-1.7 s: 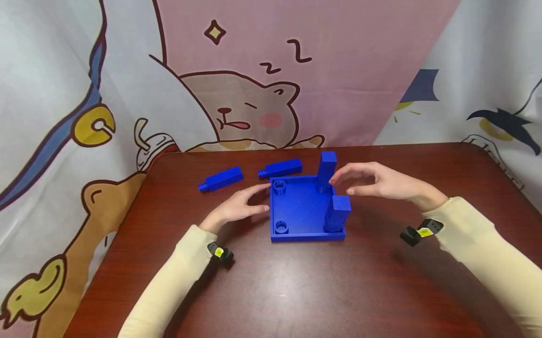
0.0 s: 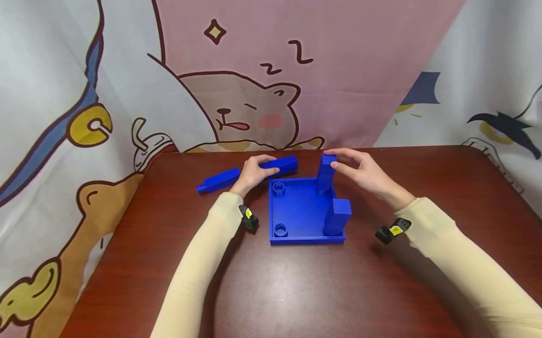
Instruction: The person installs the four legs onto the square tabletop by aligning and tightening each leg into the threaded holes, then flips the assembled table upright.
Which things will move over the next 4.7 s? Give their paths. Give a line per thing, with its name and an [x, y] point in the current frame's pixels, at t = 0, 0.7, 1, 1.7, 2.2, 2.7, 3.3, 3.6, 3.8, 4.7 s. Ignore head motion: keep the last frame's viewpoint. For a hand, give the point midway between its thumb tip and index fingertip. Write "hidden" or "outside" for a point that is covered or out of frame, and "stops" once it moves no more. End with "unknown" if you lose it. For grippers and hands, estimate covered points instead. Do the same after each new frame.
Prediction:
left hand: [284, 165] [277, 158] [281, 161] [280, 171] [280, 176] [283, 161] stops

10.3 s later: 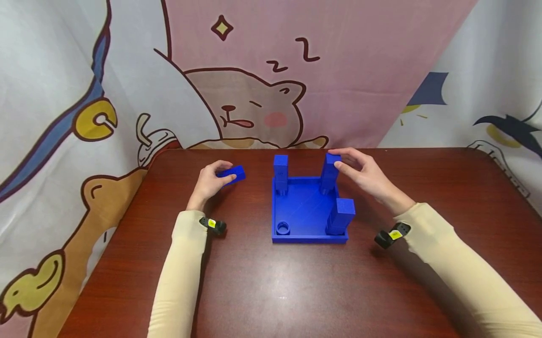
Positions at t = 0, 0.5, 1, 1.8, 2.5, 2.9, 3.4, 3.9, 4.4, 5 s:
blue threaded table leg: [226, 176] [226, 175] [230, 177] [245, 183] [269, 195] [284, 203] [287, 216] stops
left hand: [239, 171] [241, 172] [242, 168] [251, 173] [273, 186] [284, 193] [288, 204] [289, 204] stops

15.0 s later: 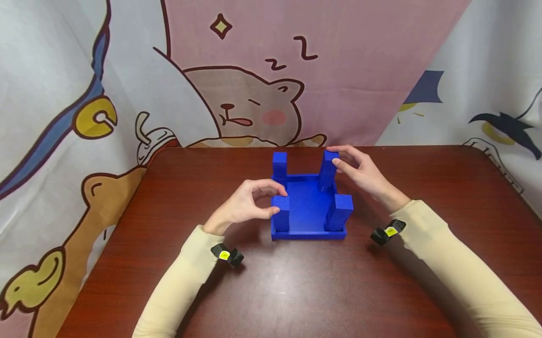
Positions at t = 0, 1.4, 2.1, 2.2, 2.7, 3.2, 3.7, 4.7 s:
blue square tabletop with attached legs: [307, 207] [306, 203] [305, 194] [304, 195] [303, 190] [302, 187] [301, 177] hidden
blue threaded table leg: [280, 171] [278, 162] [273, 144] [273, 146] [271, 141] hidden hidden hidden
blue threaded table leg: [281, 213] [277, 197] [274, 176] [274, 178] [274, 168] [272, 162] [270, 145] hidden
left hand: [288, 204] [282, 183] [275, 154] [271, 153] [273, 191] [273, 189] [272, 182] unknown
right hand: [337, 155] [347, 188] [341, 195] [341, 194] [340, 188] [337, 182] [336, 174] unknown

